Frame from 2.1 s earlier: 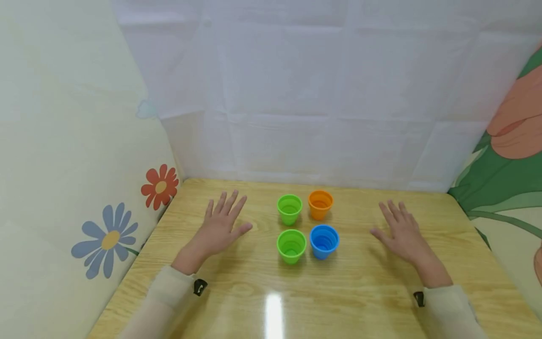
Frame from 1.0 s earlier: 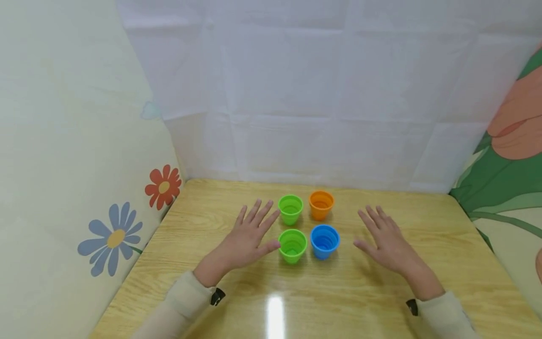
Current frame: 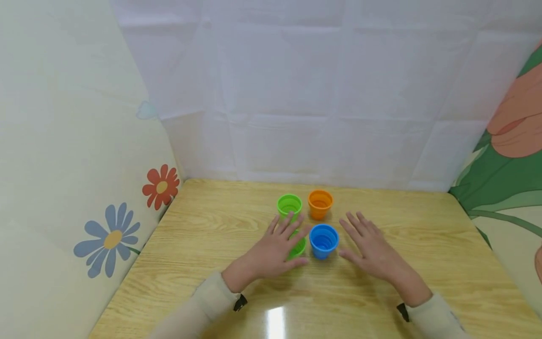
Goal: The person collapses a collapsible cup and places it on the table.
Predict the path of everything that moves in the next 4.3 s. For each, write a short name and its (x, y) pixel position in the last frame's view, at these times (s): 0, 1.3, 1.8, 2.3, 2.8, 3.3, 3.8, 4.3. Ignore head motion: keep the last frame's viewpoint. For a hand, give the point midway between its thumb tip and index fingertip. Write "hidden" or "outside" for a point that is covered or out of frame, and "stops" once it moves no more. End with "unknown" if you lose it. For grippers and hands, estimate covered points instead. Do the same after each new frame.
left hand: (292, 241) (305, 250) (302, 239) (303, 233) (299, 232) (296, 235) (295, 236) (294, 230)
right hand: (322, 233) (314, 247) (317, 240) (317, 233) (312, 234) (306, 238) (308, 234) (308, 232)

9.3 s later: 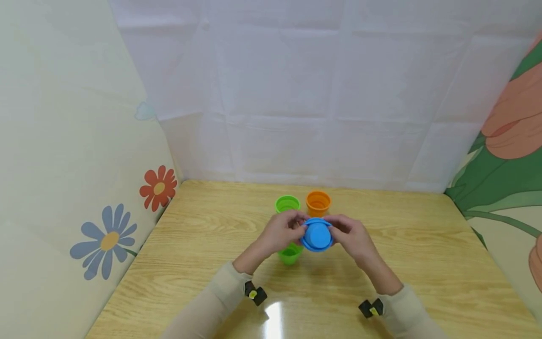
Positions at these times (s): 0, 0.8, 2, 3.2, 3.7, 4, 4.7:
left hand: (291, 223) (291, 222) (294, 237) (295, 228) (292, 217) stops
right hand: (306, 222) (308, 221) (303, 236) (304, 227) (308, 220) stops

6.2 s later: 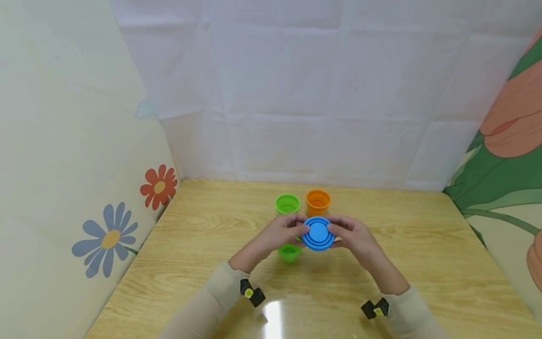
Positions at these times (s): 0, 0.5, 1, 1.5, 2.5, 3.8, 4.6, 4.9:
blue collapsible cup: (318, 234) (321, 233) (328, 235) (336, 233) (348, 236) (354, 242) (373, 248) (375, 249)
left hand: (293, 225) (295, 225) (300, 225) (308, 225) (319, 238) (326, 238) (345, 241) (346, 243)
right hand: (307, 221) (310, 222) (316, 222) (326, 221) (332, 226) (342, 230) (360, 235) (364, 236)

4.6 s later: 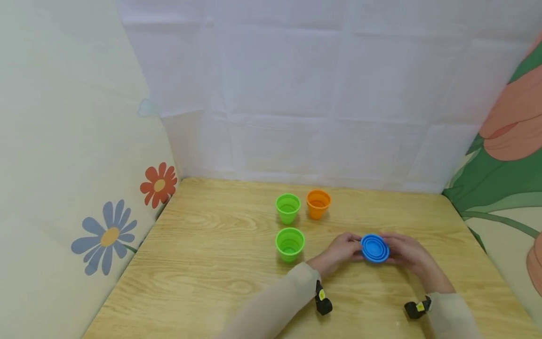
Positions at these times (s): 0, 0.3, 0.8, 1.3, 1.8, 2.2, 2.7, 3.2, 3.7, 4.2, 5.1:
green collapsible cup: (290, 244) (290, 244) (290, 244) (290, 244) (290, 244) (290, 244) (290, 244) (290, 244) (290, 244) (294, 248) (303, 260)
left hand: (345, 242) (346, 243) (347, 244) (347, 234) (319, 223) (290, 225) (265, 245) (263, 249) (266, 248) (269, 242) (279, 246)
right hand: (360, 236) (363, 237) (365, 236) (359, 225) (336, 221) (317, 219) (292, 233) (284, 243) (277, 252) (282, 246) (289, 247)

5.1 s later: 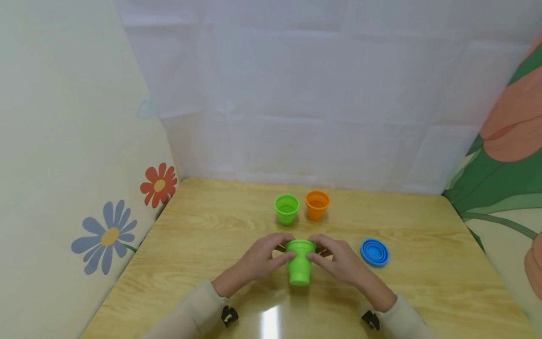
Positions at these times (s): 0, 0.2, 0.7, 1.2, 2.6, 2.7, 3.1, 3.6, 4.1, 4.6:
green collapsible cup: (300, 261) (301, 265) (304, 270) (306, 270) (305, 268) (308, 265) (305, 261) stops

